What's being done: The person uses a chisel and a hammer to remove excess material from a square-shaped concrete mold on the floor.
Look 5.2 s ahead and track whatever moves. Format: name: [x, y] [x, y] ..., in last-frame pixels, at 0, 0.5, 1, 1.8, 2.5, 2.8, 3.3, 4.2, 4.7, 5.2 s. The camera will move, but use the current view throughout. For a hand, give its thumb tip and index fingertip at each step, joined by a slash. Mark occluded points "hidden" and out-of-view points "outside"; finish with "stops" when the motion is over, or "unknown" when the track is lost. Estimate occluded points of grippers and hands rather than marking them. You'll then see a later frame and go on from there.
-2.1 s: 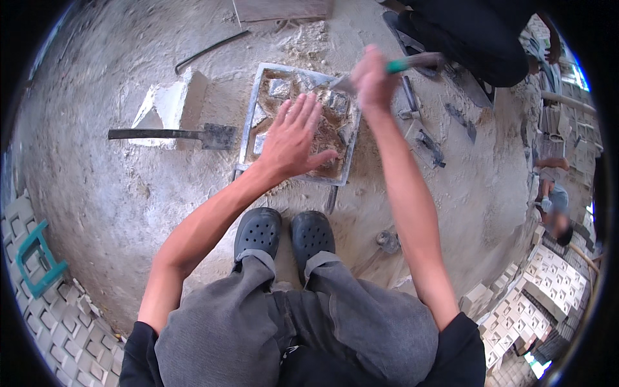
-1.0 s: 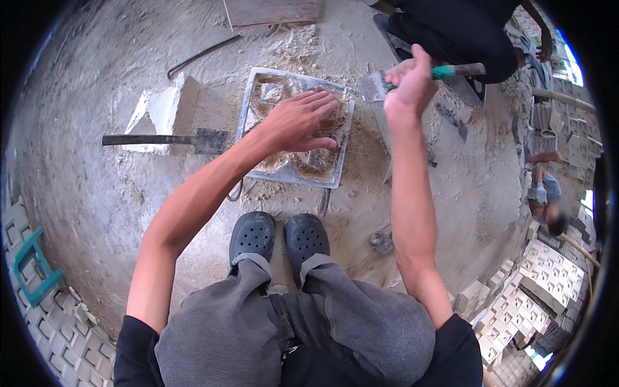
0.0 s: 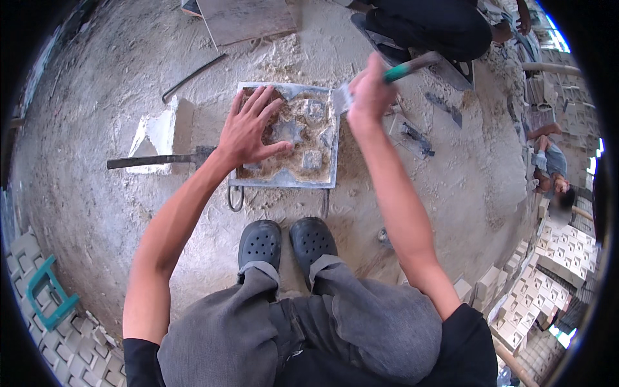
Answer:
metal chisel with green grip: [383, 77] [384, 81] [378, 76] [354, 78] [365, 95] [373, 91] [374, 101] [366, 103] [345, 110] [339, 110]
right hand: [374, 54]/[365, 78] [370, 60]/[378, 86] [363, 56]/[369, 80] [344, 62]/[342, 82] [353, 75]/[349, 98] [365, 64]/[357, 89] [378, 74]/[370, 101] [349, 76]/[358, 107] [333, 88]/[338, 113] [320, 96]/[333, 119]

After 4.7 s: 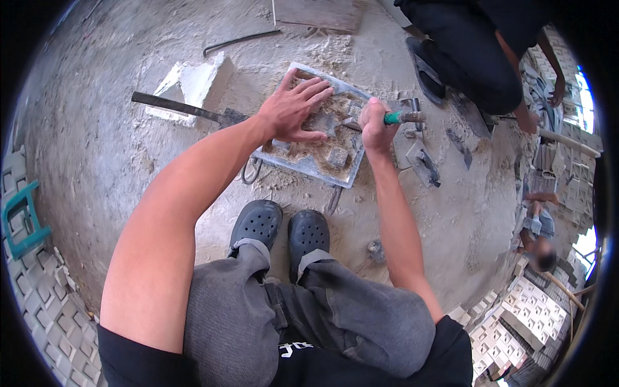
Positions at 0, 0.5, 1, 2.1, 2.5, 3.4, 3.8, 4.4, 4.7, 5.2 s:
metal chisel with green grip: [382, 120] [376, 118] [382, 114] [363, 78] [370, 83] [390, 85] [397, 80] [371, 96] [398, 91] [395, 92]
right hand: [378, 97]/[375, 121] [364, 100]/[368, 125] [369, 96]/[373, 121] [353, 62]/[359, 85] [358, 68]/[365, 92] [383, 59]/[381, 88] [389, 53]/[384, 82] [361, 75]/[368, 101] [383, 67]/[391, 97] [368, 75]/[376, 100]

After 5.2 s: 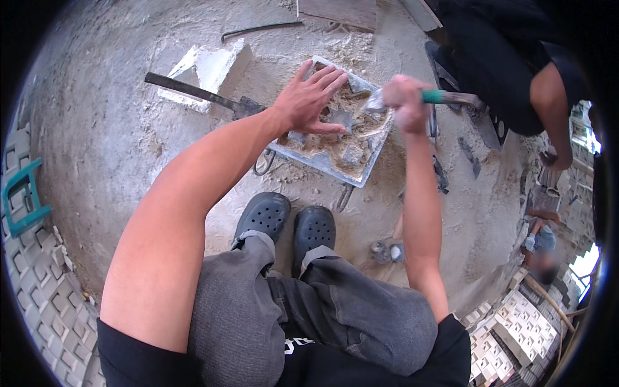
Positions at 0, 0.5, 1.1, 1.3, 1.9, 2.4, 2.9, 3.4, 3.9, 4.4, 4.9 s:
metal chisel with green grip: [416, 97] [381, 91] [383, 78] [396, 84] [381, 73] [374, 78] [374, 76] [368, 83] [376, 74] [395, 69] [364, 80]
left hand: [343, 130]/[344, 71] [342, 131]/[343, 74] [339, 127]/[340, 69] [341, 128]/[342, 70] [342, 125]/[333, 64] unknown
right hand: [391, 77]/[397, 103] [363, 76]/[365, 97] [374, 55]/[369, 76] [391, 60]/[381, 82] [373, 53]/[363, 72] [367, 58]/[358, 72] [353, 72]/[361, 92] [392, 46]/[404, 77] [355, 59]/[370, 77] [379, 47]/[390, 77] [352, 56]/[352, 77]

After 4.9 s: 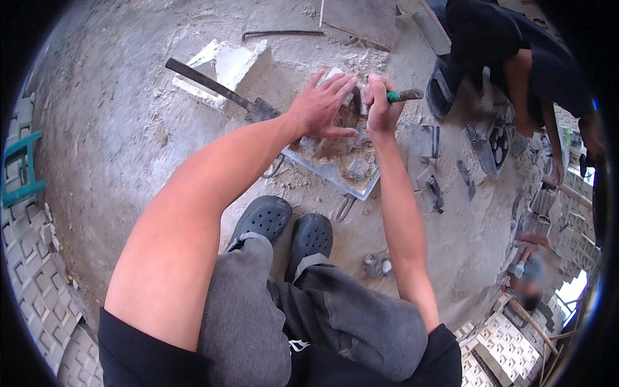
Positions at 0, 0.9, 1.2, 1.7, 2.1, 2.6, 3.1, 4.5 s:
metal chisel with green grip: [385, 97] [420, 92] [396, 90] [403, 102] [411, 128] [398, 128] [407, 130] [417, 149]
right hand: [377, 72]/[373, 93] [409, 69]/[406, 94] [384, 73]/[383, 95] [391, 88]/[389, 112] [399, 109]/[400, 133] [391, 107]/[383, 128] [399, 110]/[395, 134] [412, 130]/[410, 153]

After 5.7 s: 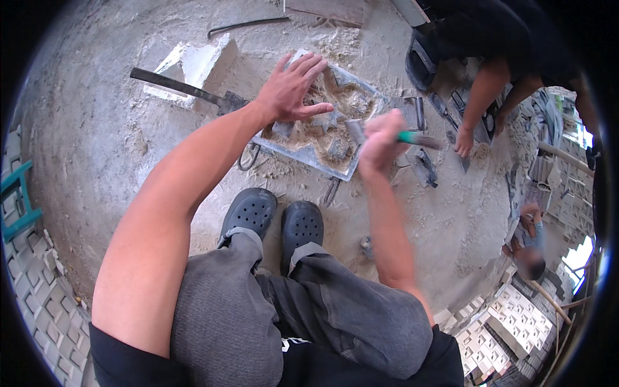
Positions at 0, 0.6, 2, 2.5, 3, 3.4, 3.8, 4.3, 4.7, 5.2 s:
metal chisel with green grip: [392, 135] [388, 129] [380, 135] [373, 136] [379, 123] [407, 135] [384, 146] [378, 158] [382, 146] [357, 143]
right hand: [396, 109]/[380, 131] [381, 106]/[377, 131] [381, 112]/[371, 132] [363, 118]/[363, 138] [380, 105]/[369, 119] [405, 104]/[398, 138] [367, 122]/[363, 148] [354, 138]/[353, 154] [361, 127]/[361, 149] [335, 128]/[337, 143]

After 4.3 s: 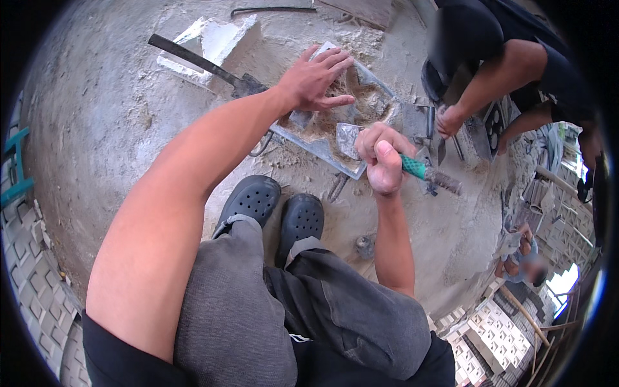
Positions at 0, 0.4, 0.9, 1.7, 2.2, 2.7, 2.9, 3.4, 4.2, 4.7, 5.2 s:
metal chisel with green grip: [397, 161] [401, 149] [376, 143] [360, 107] [362, 78] [399, 65] [356, 77] [349, 60] [363, 77] [438, 103] [393, 65]
right hand: [377, 138]/[372, 154] [384, 128]/[379, 149] [357, 125]/[356, 140] [349, 89]/[346, 117] [330, 64]/[340, 93] [385, 39]/[374, 71] [352, 51]/[344, 77] [335, 42]/[335, 68] [353, 60]/[361, 87] [435, 78]/[427, 105] [392, 49]/[383, 69]

